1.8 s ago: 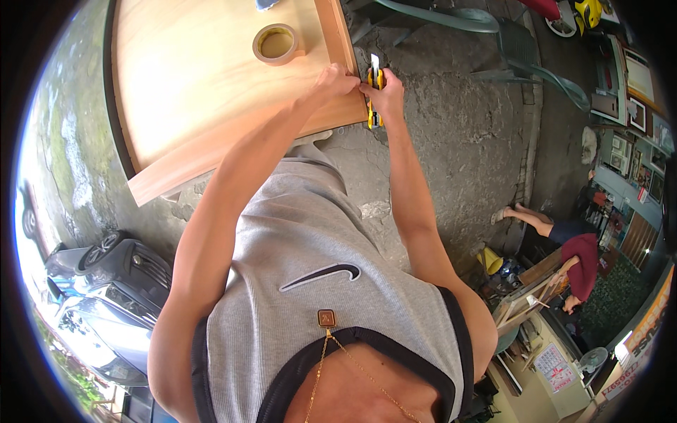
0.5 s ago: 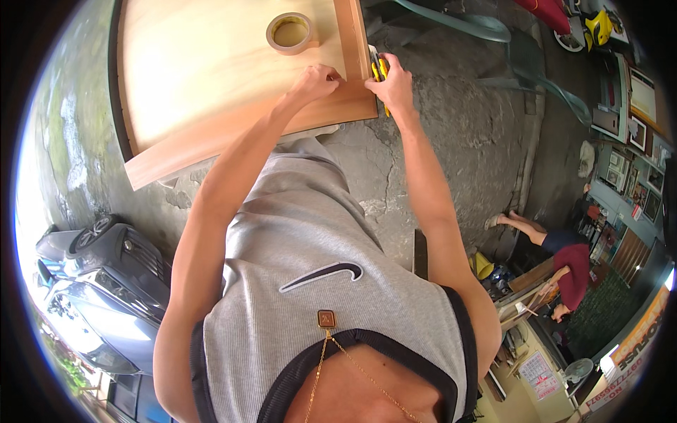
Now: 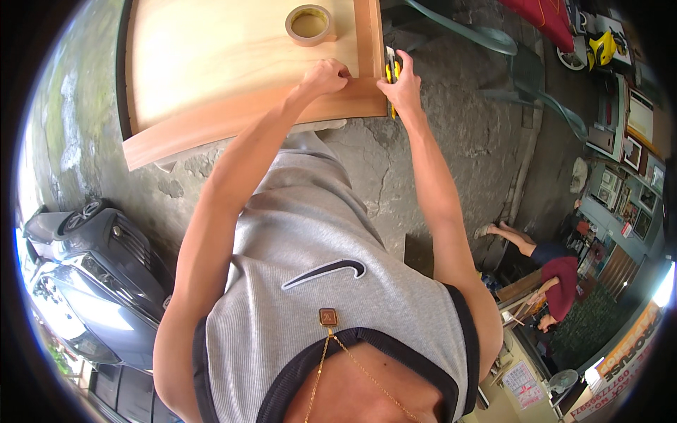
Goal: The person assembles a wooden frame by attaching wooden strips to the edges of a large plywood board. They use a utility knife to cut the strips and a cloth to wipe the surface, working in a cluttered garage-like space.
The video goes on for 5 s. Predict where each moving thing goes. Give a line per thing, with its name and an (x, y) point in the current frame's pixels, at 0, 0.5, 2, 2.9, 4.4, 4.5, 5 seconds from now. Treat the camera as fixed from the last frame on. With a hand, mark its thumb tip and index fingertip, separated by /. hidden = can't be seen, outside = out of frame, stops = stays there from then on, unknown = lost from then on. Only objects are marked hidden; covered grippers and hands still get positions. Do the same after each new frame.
yellow utility knife: (392, 80) (393, 105) (390, 129) (399, 147) (129, 155) stops
long brown tape strip: (249, 113) (248, 112) (246, 112) (242, 116) (206, 126) stops
left hand: (340, 79)/(347, 78) (350, 79)/(349, 78) (352, 78)/(348, 76) (332, 76)/(331, 74) (171, 127)/(180, 122) stops
right hand: (382, 80)/(400, 54) (385, 97)/(397, 82) (385, 111)/(392, 108) (393, 135)/(403, 123) (135, 166)/(136, 146) (135, 168)/(136, 149) (136, 170)/(138, 151)

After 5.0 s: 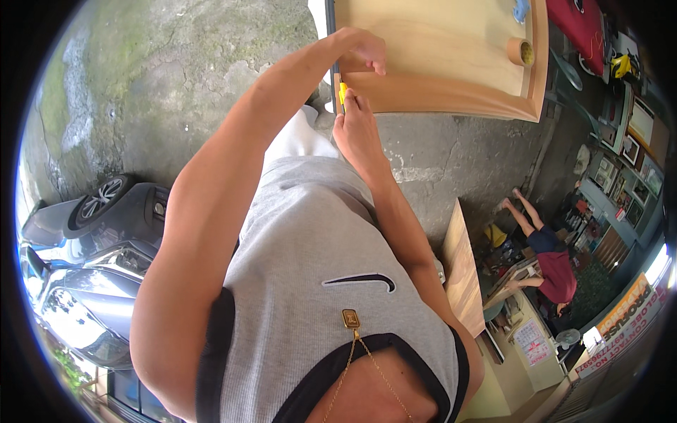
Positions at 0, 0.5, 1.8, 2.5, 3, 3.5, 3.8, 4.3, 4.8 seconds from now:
yellow utility knife: (343, 99) (343, 112) (483, 115) (480, 42) stops
long brown tape strip: (444, 94) (444, 94) (441, 94) (475, 94) (462, 95) (451, 95) (449, 95) (452, 98) (443, 97)
left hand: (380, 76)/(379, 72) (380, 74)/(378, 70) (405, 75)/(401, 63) (460, 92)/(459, 82) (446, 87)/(445, 82) (434, 83)/(427, 81) (426, 77)/(406, 80) (415, 71)/(394, 83) (427, 77)/(408, 85)
right hand: (343, 117)/(349, 93) (343, 132)/(351, 108) (471, 124)/(486, 108) (499, 109)/(498, 101) (518, 118)/(520, 111) (477, 113)/(479, 106) (433, 113)/(433, 107) (349, 118)/(349, 111) (332, 112)/(327, 101)

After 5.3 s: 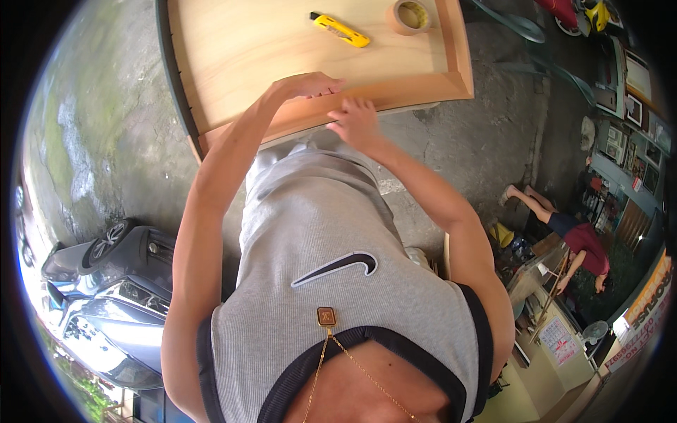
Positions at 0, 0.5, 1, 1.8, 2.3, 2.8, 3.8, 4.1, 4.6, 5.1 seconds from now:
long brown tape strip: (333, 104) (344, 104) (340, 105) (328, 110) (325, 110) (323, 112) (336, 110) (342, 111) (346, 113) (346, 115)
left hand: (344, 82)/(334, 94) (380, 80)/(368, 89) (370, 85)/(355, 92) (268, 98)/(264, 115) (255, 110)/(253, 123) (260, 109)/(257, 123) (349, 120)/(347, 101) (382, 122)/(382, 95) (409, 114)/(412, 93) (408, 107)/(415, 97)
right hand: (332, 126)/(333, 117) (451, 106)/(451, 95) (455, 102)/(455, 93) (274, 145)/(281, 145) (226, 163)/(227, 159) (219, 161)/(222, 159) (384, 115)/(388, 103) (435, 107)/(438, 95) (456, 104)/(458, 93) (446, 102)/(441, 93)

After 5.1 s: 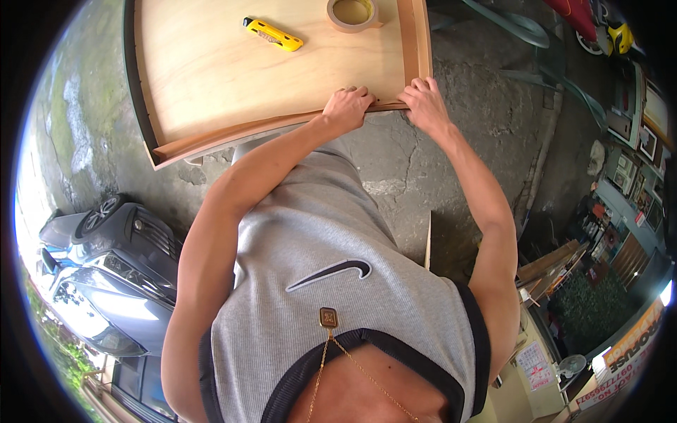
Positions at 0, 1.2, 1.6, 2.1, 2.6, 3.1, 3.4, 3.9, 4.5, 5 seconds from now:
long brown tape strip: (290, 121) (288, 122) (289, 120) (291, 119) (290, 121) (285, 122) (281, 123) (276, 122) (272, 122) (266, 122)
left hand: (361, 113)/(370, 102) (357, 114)/(362, 104) (392, 120)/(406, 93) (396, 119)/(398, 98) (366, 121)/(370, 105) (350, 126)/(348, 103) (307, 128)/(308, 110) (264, 142)/(263, 119) (190, 140)/(198, 136) (177, 144)/(182, 143)
right hand: (408, 109)/(402, 98) (421, 105)/(415, 99) (422, 107)/(417, 101) (421, 107)/(417, 102) (423, 108)/(417, 99) (400, 110)/(389, 92) (383, 103)/(373, 93) (299, 116)/(288, 110) (249, 128)/(243, 127) (228, 133)/(220, 131)

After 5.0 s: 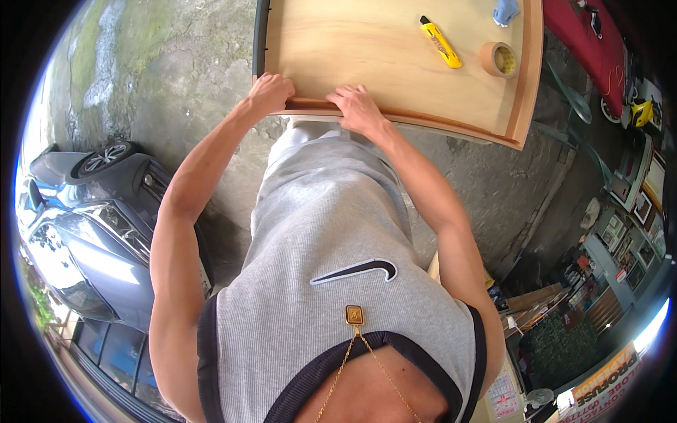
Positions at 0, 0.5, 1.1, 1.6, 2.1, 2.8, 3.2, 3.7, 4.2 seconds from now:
long brown tape strip: (394, 114) (390, 116) (389, 119) (386, 120) (405, 121) (409, 121) (411, 123) (417, 124) (420, 123)
left hand: (277, 98)/(283, 100) (272, 113)/(283, 109) (266, 128)/(278, 108) (282, 118)/(296, 93) (376, 126)/(387, 102) (467, 148)/(473, 128) (459, 146)/(462, 125) (440, 141)/(441, 117) (430, 140)/(434, 114)
right hand: (346, 109)/(336, 104) (329, 108)/(316, 104) (326, 110)/(314, 107) (377, 120)/(374, 101) (446, 132)/(453, 112) (498, 146)/(497, 136) (500, 145)/(501, 133) (478, 141)/(482, 122) (456, 146)/(459, 127)

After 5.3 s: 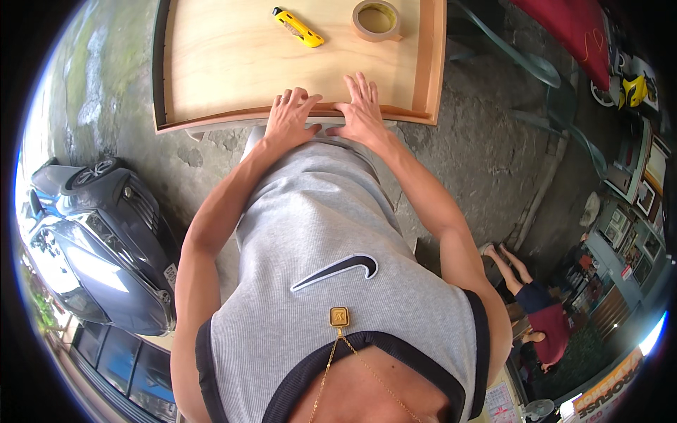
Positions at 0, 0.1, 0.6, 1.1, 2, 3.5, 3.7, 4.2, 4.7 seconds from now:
long brown tape strip: (295, 112) (295, 111) (293, 111) (301, 110) (308, 108) (310, 106) (311, 105) (313, 106) (315, 110)
left hand: (316, 130)/(319, 101) (322, 131)/(325, 107) (345, 129)/(338, 113) (356, 104)/(357, 93) (401, 109)/(404, 94) (416, 107)/(417, 95) (409, 108)/(414, 96) (417, 109)/(413, 94) (378, 107)/(390, 97)
right hand: (330, 133)/(336, 110) (328, 132)/(332, 111) (375, 132)/(380, 112) (413, 121)/(438, 104) (411, 116)/(431, 108) (425, 119)/(429, 111) stops

